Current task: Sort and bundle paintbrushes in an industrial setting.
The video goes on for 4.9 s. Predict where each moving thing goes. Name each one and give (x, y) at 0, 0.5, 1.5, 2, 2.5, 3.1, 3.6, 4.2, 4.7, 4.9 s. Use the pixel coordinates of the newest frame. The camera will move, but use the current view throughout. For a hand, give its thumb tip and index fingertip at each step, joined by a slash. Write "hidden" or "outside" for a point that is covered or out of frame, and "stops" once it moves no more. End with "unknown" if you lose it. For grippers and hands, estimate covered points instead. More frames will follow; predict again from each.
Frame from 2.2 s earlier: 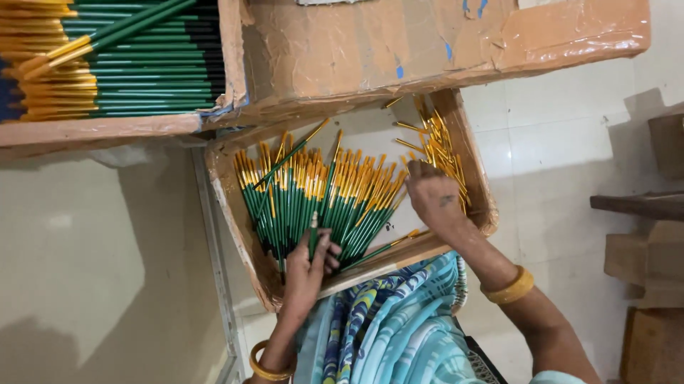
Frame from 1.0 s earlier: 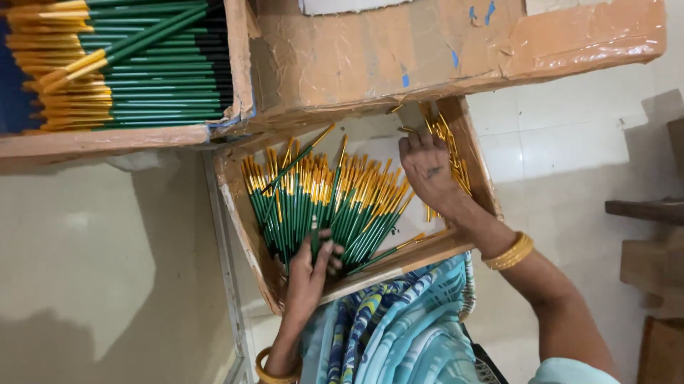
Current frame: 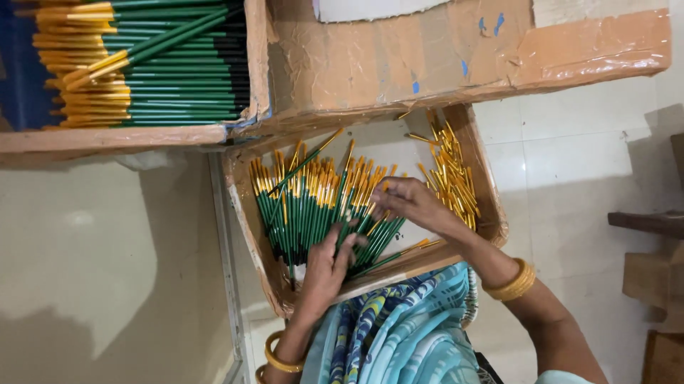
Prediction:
bundle of green paintbrushes with gold tips: (324, 208) (324, 208) (324, 208) (324, 208) (324, 208) (324, 208) (316, 217) (337, 211) (353, 204) (352, 205)
green paintbrush handle: hidden hidden (326, 229) (356, 232) (362, 234) hidden hidden hidden hidden hidden
gold brush tip: hidden hidden hidden (412, 155) (394, 188) hidden hidden hidden hidden hidden
left hand: (352, 236)/(354, 222) (342, 243)/(345, 225) (336, 241)/(335, 225) (348, 238)/(360, 228) (352, 236)/(367, 234) (307, 248)/(307, 242) (281, 241)/(274, 231) (320, 206)/(267, 182) (370, 213)/(314, 169) (367, 212)/(330, 177)
right hand: (380, 191)/(380, 193) (395, 165)/(396, 162) (406, 150)/(408, 154) (396, 162)/(396, 157) (389, 194)/(387, 190) (341, 165)/(324, 151) (361, 217)/(352, 206) (392, 233)/(398, 222) (373, 224)/(367, 213) (354, 218)/(348, 206)

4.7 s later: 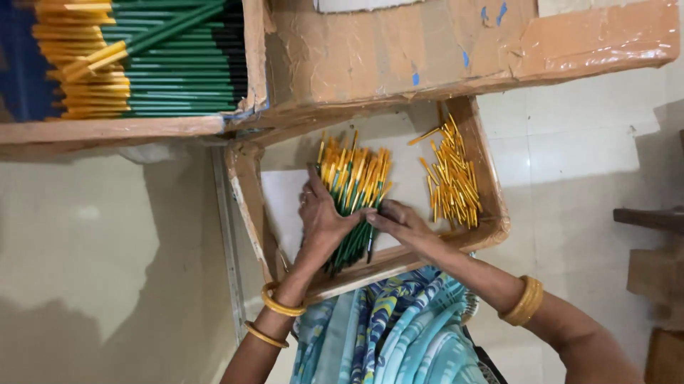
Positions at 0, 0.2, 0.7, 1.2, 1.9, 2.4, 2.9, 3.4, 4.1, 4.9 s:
bundle of green paintbrushes with gold tips: (351, 201) (349, 202) (369, 191) (366, 174) (374, 179) (400, 155) outside outside outside outside
left hand: (368, 209)/(311, 166) (365, 209)/(327, 174) (377, 213)/(345, 177) (375, 196)/(344, 152) (373, 196)/(353, 155) (379, 188)/(361, 148) outside outside outside (177, 48)/outside
right hand: (371, 220)/(365, 209) (352, 214)/(345, 203) (382, 198)/(370, 186) (366, 195)/(367, 165) (377, 197)/(374, 161) (385, 179)/(386, 155) outside outside outside outside

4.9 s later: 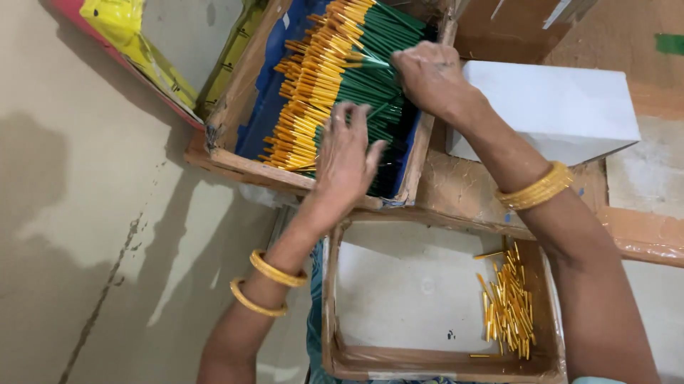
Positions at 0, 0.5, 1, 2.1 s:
cardboard carton of green handles: (513, 30) (513, 30) outside (572, 21)
left hand: (379, 142)/(365, 104) (368, 133)/(381, 138) (514, 14)/outside (495, 78)/(522, 35)
right hand: (399, 77)/(403, 71) (507, 14)/(499, 6) (602, 15)/outside (513, 31)/outside

